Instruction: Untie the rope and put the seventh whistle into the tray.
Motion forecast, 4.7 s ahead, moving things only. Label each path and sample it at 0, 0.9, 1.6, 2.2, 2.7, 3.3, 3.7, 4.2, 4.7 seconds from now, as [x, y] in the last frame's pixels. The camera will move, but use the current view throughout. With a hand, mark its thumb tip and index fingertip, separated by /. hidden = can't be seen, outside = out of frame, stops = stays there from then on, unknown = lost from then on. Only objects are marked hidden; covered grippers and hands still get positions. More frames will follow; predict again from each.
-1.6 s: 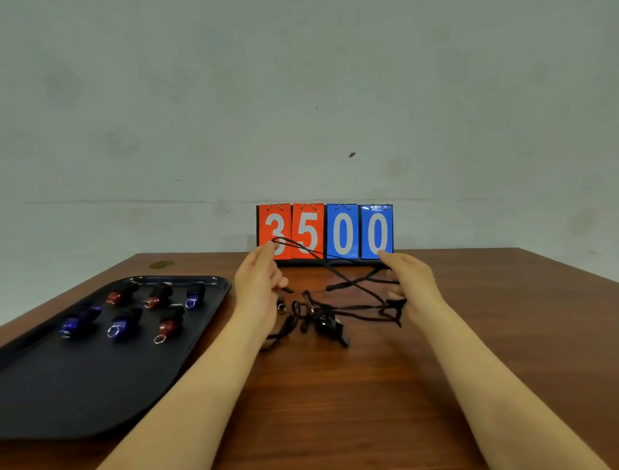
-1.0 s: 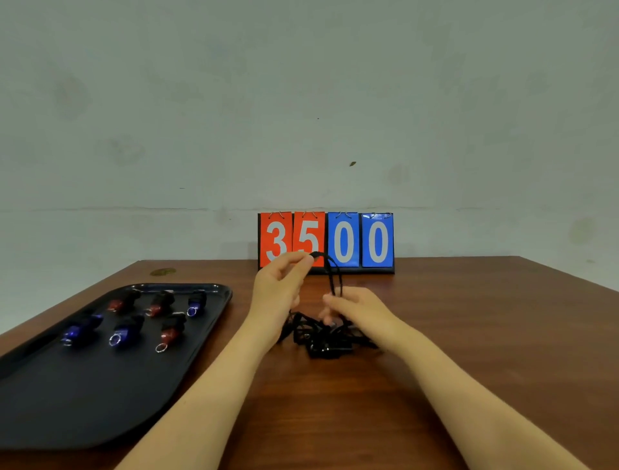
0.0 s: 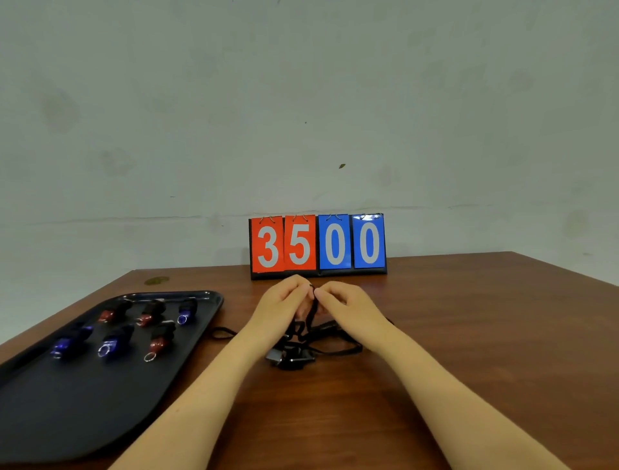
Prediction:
black whistle with lanyard: [293, 357] [354, 285] [342, 302] [339, 302] [323, 295] [318, 293] [314, 298] [322, 281] [314, 288]
tangled bunch of black lanyards and whistles: [306, 337] [323, 331] [327, 332] [327, 345] [322, 345] [313, 338] stops
left hand: [306, 283]/[314, 299] [304, 306]/[310, 312] [329, 295]/[338, 295] [328, 289]/[341, 298] [321, 283]/[328, 284] [312, 281]/[317, 284] [295, 284]/[304, 286] [288, 272]/[299, 269] [310, 277]/[319, 283]
right hand: [312, 290]/[306, 299] [381, 254]/[386, 266] [370, 261]/[381, 274] [369, 259]/[376, 270] [369, 260]/[371, 271] [321, 278]/[319, 276] [324, 282]/[327, 284] [338, 270]/[339, 275] [335, 274]/[331, 274]

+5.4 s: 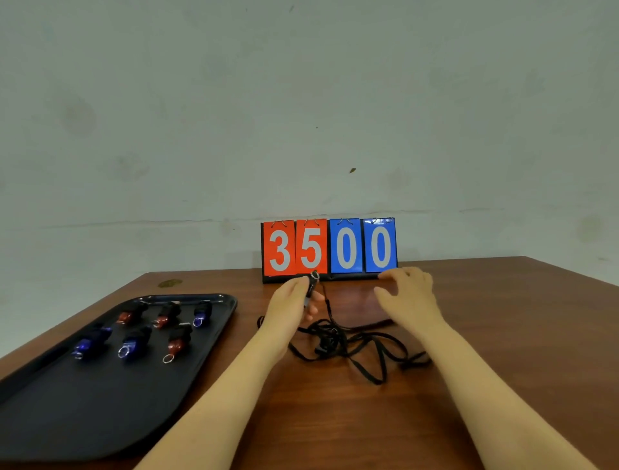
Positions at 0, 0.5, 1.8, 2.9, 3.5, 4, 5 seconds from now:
black whistle with lanyard: [310, 288] [295, 280] [310, 286] [346, 296] [339, 279] [320, 297] [328, 278]
left hand: [305, 278]/[317, 282] [292, 267]/[303, 279] [303, 282]/[301, 279] [337, 293]/[337, 285] [326, 277]/[327, 271] [323, 293]/[325, 283] [311, 276]/[317, 268]
right hand: [377, 288]/[378, 277] [339, 281]/[343, 302] [323, 309]/[317, 317] [349, 282]/[339, 285] [335, 287]/[329, 302] [330, 302]/[320, 310] [330, 295]/[322, 296]

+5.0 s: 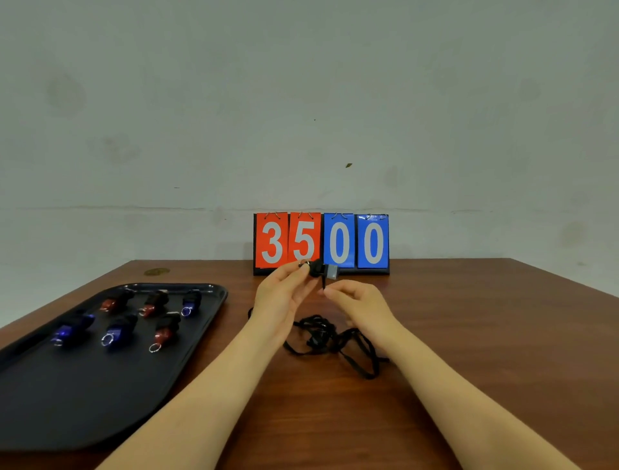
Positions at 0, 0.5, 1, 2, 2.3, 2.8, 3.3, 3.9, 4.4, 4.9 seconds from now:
black whistle with lanyard: [323, 270] [307, 277] [330, 293] [312, 279] [314, 293] [320, 302] [332, 281] [308, 279] [327, 287] [329, 286]
left hand: [306, 268]/[312, 260] [294, 269]/[295, 265] [319, 280]/[323, 274] [295, 271]/[297, 263] [305, 280]/[310, 273] [308, 289]/[314, 281] [322, 279]/[329, 269] [295, 277]/[295, 269] [313, 281]/[318, 275] [319, 275]/[336, 270]
right hand: [325, 288]/[316, 289] [311, 300]/[304, 291] [344, 275]/[334, 280] [313, 304]/[311, 318] [323, 292]/[315, 304] [334, 287]/[324, 300] [340, 282]/[338, 290] [321, 293]/[315, 297] [338, 280]/[333, 284] [341, 273]/[334, 281]

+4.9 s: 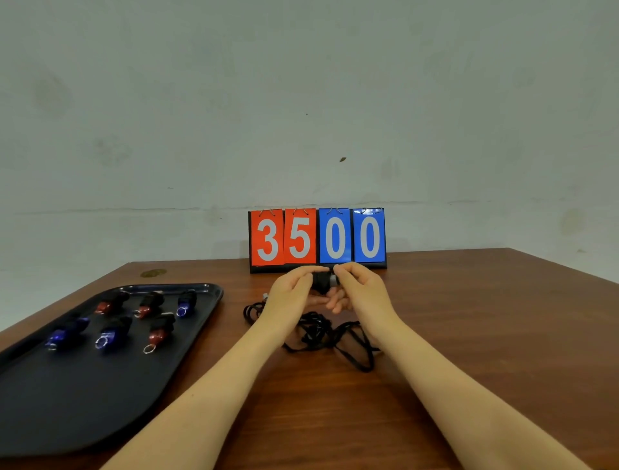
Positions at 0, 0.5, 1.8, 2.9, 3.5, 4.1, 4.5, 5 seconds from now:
black whistle with lanyard: [322, 281] [321, 280] [309, 279] [310, 278] [318, 289] [318, 287] [315, 284] [309, 281]
left hand: [312, 271]/[329, 265] [317, 272]/[328, 276] [312, 266]/[322, 271] [311, 261]/[323, 267] [314, 268]/[325, 279] [308, 265]/[321, 289] [313, 262]/[325, 290] [305, 266]/[320, 280]
right hand: [334, 268]/[327, 276] [330, 269]/[323, 281] [325, 269]/[321, 281] [332, 266]/[328, 270] [322, 278]/[320, 274] [323, 274]/[321, 282] [324, 271]/[318, 284] [322, 282]/[318, 282]

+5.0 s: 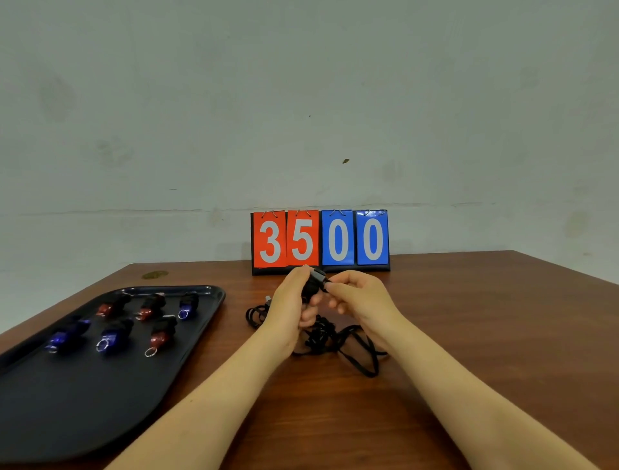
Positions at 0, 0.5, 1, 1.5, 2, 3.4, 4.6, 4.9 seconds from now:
black whistle with lanyard: [313, 284] [310, 282] [295, 281] [322, 287] [319, 292] [317, 294] [313, 284] [311, 282]
left hand: [308, 268]/[324, 283] [311, 266]/[322, 271] [292, 267]/[307, 269] [319, 275]/[328, 288] [316, 278]/[326, 296] [321, 276]/[331, 298] [312, 268]/[333, 282] [307, 265]/[333, 280]
right hand: [326, 285]/[322, 285] [327, 275]/[318, 277] [318, 284]/[317, 283] [332, 273]/[329, 271] [326, 278]/[319, 283] [329, 282]/[325, 280] [326, 272]/[325, 274] [325, 270]/[329, 276]

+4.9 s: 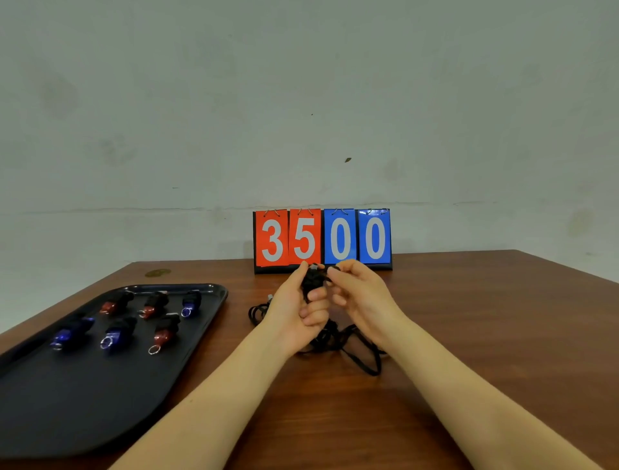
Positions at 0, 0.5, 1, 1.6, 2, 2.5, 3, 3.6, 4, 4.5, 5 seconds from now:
black whistle with lanyard: [313, 281] [321, 281] [317, 291] [319, 286] [324, 292] [317, 290] [318, 287] [316, 298] [316, 295] [325, 284] [256, 307]
left hand: [309, 264]/[336, 279] [315, 266]/[331, 276] [316, 268]/[325, 281] [314, 268]/[327, 280] [329, 279]/[333, 291] [320, 273]/[330, 292] [315, 273]/[333, 293] [312, 279]/[331, 302] [312, 279]/[333, 295] [310, 265]/[332, 275] [224, 271]/[229, 265]
right hand: [328, 269]/[331, 275] [334, 275]/[337, 276] [327, 285]/[320, 280] [331, 274]/[327, 286] [334, 282]/[331, 286] [330, 277]/[322, 278] [334, 274]/[324, 271] [325, 283]/[317, 277] [326, 287]/[315, 282] [325, 279]/[325, 273] [255, 288]/[250, 282]

